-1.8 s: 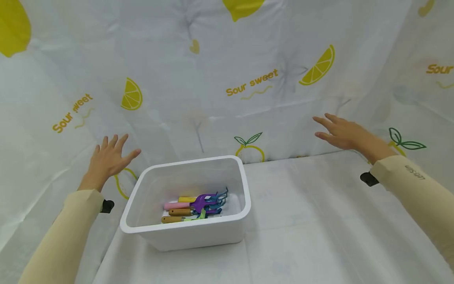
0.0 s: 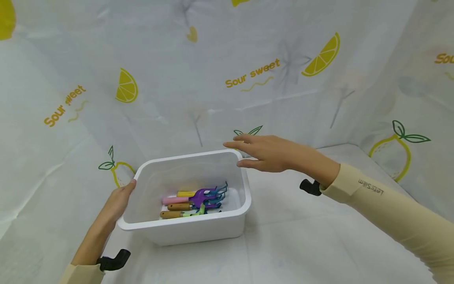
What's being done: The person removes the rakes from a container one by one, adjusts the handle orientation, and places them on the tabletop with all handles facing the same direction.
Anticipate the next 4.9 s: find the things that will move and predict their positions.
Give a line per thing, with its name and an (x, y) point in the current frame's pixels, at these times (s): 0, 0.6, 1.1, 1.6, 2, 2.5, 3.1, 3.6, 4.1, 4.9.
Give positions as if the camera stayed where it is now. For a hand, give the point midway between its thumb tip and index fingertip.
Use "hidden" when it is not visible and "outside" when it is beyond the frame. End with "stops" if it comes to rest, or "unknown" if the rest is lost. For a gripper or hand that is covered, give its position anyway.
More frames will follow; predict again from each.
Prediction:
right hand: (236, 156) (201, 163) (182, 170) (172, 182) (179, 186) (174, 197) (174, 205) (179, 210) (179, 218) (176, 219)

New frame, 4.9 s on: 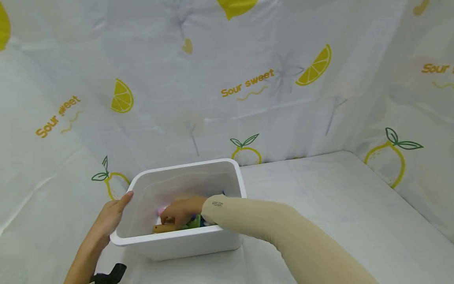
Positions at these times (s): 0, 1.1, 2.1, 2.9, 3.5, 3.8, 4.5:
green rake with wooden handle: (177, 227) (170, 217) (172, 202) (177, 189) (201, 176) (214, 170) (243, 163)
right hand: (172, 230) (164, 220) (166, 205) (173, 192) (195, 179) (209, 173) (238, 164)

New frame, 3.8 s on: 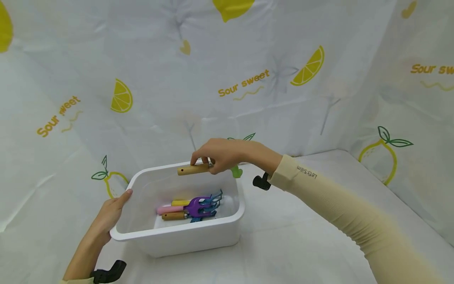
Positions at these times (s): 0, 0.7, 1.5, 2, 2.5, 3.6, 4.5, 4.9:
green rake with wooden handle: (211, 167) (237, 160) (269, 158) (281, 166) (282, 176) (282, 186) stops
right hand: (206, 170) (235, 162) (267, 159) (279, 167) (280, 178) (280, 187) (280, 181) (274, 169)

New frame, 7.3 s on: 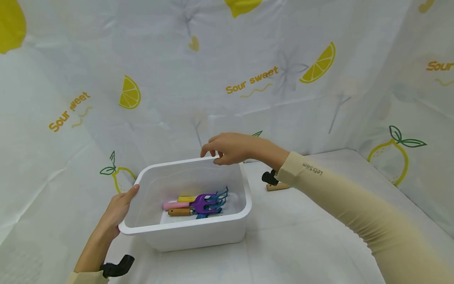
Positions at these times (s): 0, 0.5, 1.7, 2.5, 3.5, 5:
right hand: (213, 162) (197, 166) (176, 192) (174, 201) (182, 212) (185, 210)

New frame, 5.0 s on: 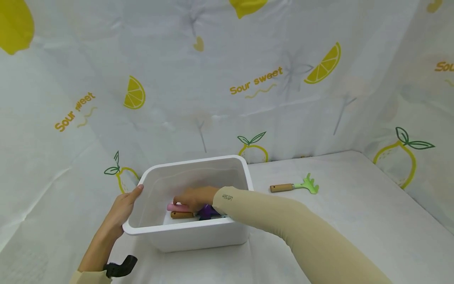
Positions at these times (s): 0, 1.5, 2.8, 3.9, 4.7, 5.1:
purple rake with pink handle: (196, 209) (188, 207) (194, 180) (223, 158) (269, 156) (280, 158)
right hand: (188, 211) (171, 214) (180, 184) (208, 160) (252, 156) (264, 158)

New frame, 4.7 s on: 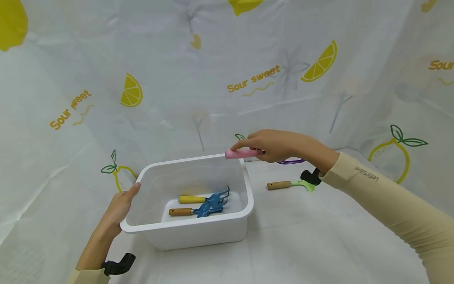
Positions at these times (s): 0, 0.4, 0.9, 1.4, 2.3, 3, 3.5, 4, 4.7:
purple rake with pink handle: (266, 154) (277, 156) (292, 164) (301, 175) (308, 201) (306, 205) stops
right hand: (250, 154) (261, 156) (276, 165) (286, 176) (296, 200) (296, 206) (296, 204) (292, 195) (277, 170)

